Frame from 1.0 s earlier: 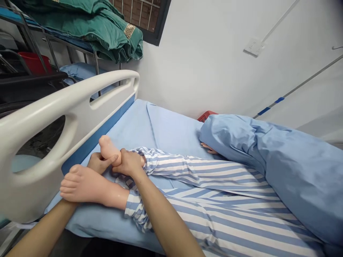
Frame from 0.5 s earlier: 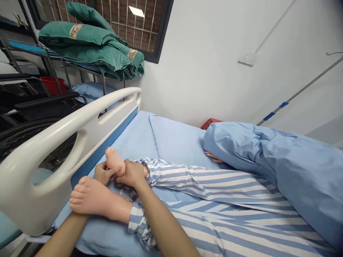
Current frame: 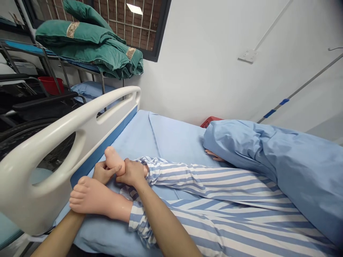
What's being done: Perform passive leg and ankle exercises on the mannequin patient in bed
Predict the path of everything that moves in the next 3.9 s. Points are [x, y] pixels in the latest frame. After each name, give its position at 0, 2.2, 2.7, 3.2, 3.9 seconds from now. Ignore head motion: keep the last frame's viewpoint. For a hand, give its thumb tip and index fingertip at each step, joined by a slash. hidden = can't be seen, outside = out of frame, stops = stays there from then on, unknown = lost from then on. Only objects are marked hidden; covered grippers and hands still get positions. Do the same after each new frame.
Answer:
mannequin foot: [114, 161] [114, 160] [115, 160] [114, 162] [117, 168]
right hand: [117, 180]/[125, 166] [116, 179]/[125, 166] [116, 179]/[126, 166] [113, 181]/[121, 167] [104, 222]/[110, 194]

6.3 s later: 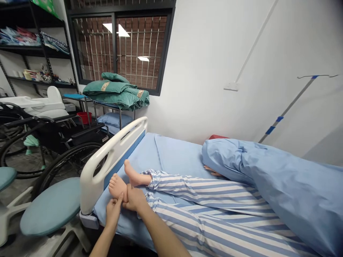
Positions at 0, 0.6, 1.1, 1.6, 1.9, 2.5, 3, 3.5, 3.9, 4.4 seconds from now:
blue and white striped pajama pants: [210, 211] [216, 215] [216, 215] [213, 212] [212, 211] [214, 211] [201, 207] stops
left hand: [125, 194]/[121, 202] [148, 210]/[144, 212] [124, 193]/[121, 193] [154, 179]/[152, 176] [156, 175]/[152, 177] [144, 168]/[142, 165] [154, 169]/[152, 172] [152, 170]/[151, 171] [153, 169]/[152, 172] [157, 164]/[158, 169]
right hand: [125, 205]/[128, 191] [172, 202]/[170, 198] [176, 204]/[175, 205] [177, 203]/[175, 203] [177, 203]/[175, 203] [177, 203]/[175, 204] [176, 203]/[175, 205] [156, 165]/[158, 172] [154, 166]/[154, 172] [159, 162]/[159, 168]

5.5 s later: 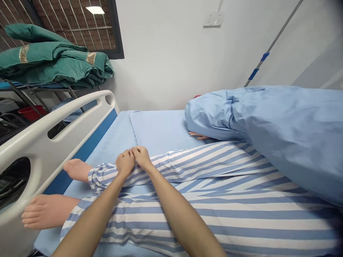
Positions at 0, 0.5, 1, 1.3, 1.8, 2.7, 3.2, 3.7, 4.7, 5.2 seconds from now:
left hand: [131, 150]/[132, 155] [134, 149]/[139, 154] [138, 150]/[141, 155] [140, 145]/[143, 151] [147, 146]/[151, 151] [157, 135]/[160, 141] [164, 144]/[165, 149] [171, 141]/[171, 148] [184, 141]/[186, 148] [195, 137]/[197, 144]
right hand: [133, 148]/[137, 155] [137, 145]/[138, 153] [142, 148]/[144, 156] [145, 144]/[147, 153] [151, 141]/[154, 149] [164, 140]/[166, 148] [166, 140]/[166, 146] [176, 139]/[175, 147] [194, 136]/[195, 145] [201, 133]/[203, 141]

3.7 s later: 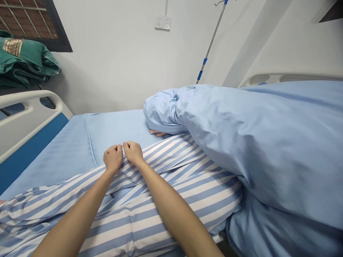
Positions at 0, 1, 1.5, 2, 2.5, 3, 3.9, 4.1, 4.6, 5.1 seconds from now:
left hand: [120, 145]/[121, 153] [135, 144]/[138, 150] [145, 137]/[148, 144] [150, 139]/[152, 145] [163, 134]/[165, 141] [169, 128]/[172, 133] [83, 164]/[84, 174] [54, 172]/[54, 183] [57, 174]/[64, 182] [50, 176]/[62, 180]
right hand: [126, 143]/[126, 151] [142, 137]/[144, 146] [148, 133]/[150, 141] [157, 132]/[161, 140] [166, 127]/[169, 134] [173, 127]/[176, 133] [174, 132]/[173, 137] [172, 132]/[172, 137] [104, 142]/[109, 149] [51, 170]/[56, 180]

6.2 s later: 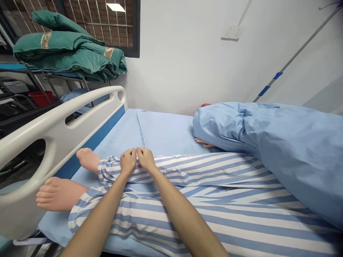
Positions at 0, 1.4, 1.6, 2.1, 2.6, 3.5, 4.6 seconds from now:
left hand: [134, 148]/[135, 157] [150, 146]/[149, 154] [154, 142]/[154, 147] [159, 145]/[159, 153] [164, 144]/[164, 150] [172, 145]/[171, 153] [187, 148]/[187, 154]
right hand: [138, 146]/[138, 155] [154, 145]/[153, 153] [159, 142]/[157, 151] [164, 141]/[163, 150] [169, 143]/[165, 151] [187, 139]/[187, 149] [196, 141]/[196, 150]

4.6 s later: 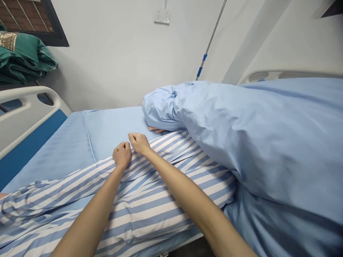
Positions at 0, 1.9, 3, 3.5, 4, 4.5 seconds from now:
left hand: [127, 144]/[129, 150] [153, 131]/[153, 139] [111, 158]/[108, 168] [43, 220]/[33, 239] [39, 221]/[43, 232] [29, 228]/[40, 226]
right hand: [130, 135]/[133, 144] [155, 125]/[154, 131] [166, 125]/[163, 131] [157, 134]/[157, 140] [34, 219]/[41, 234] [27, 231]/[33, 239]

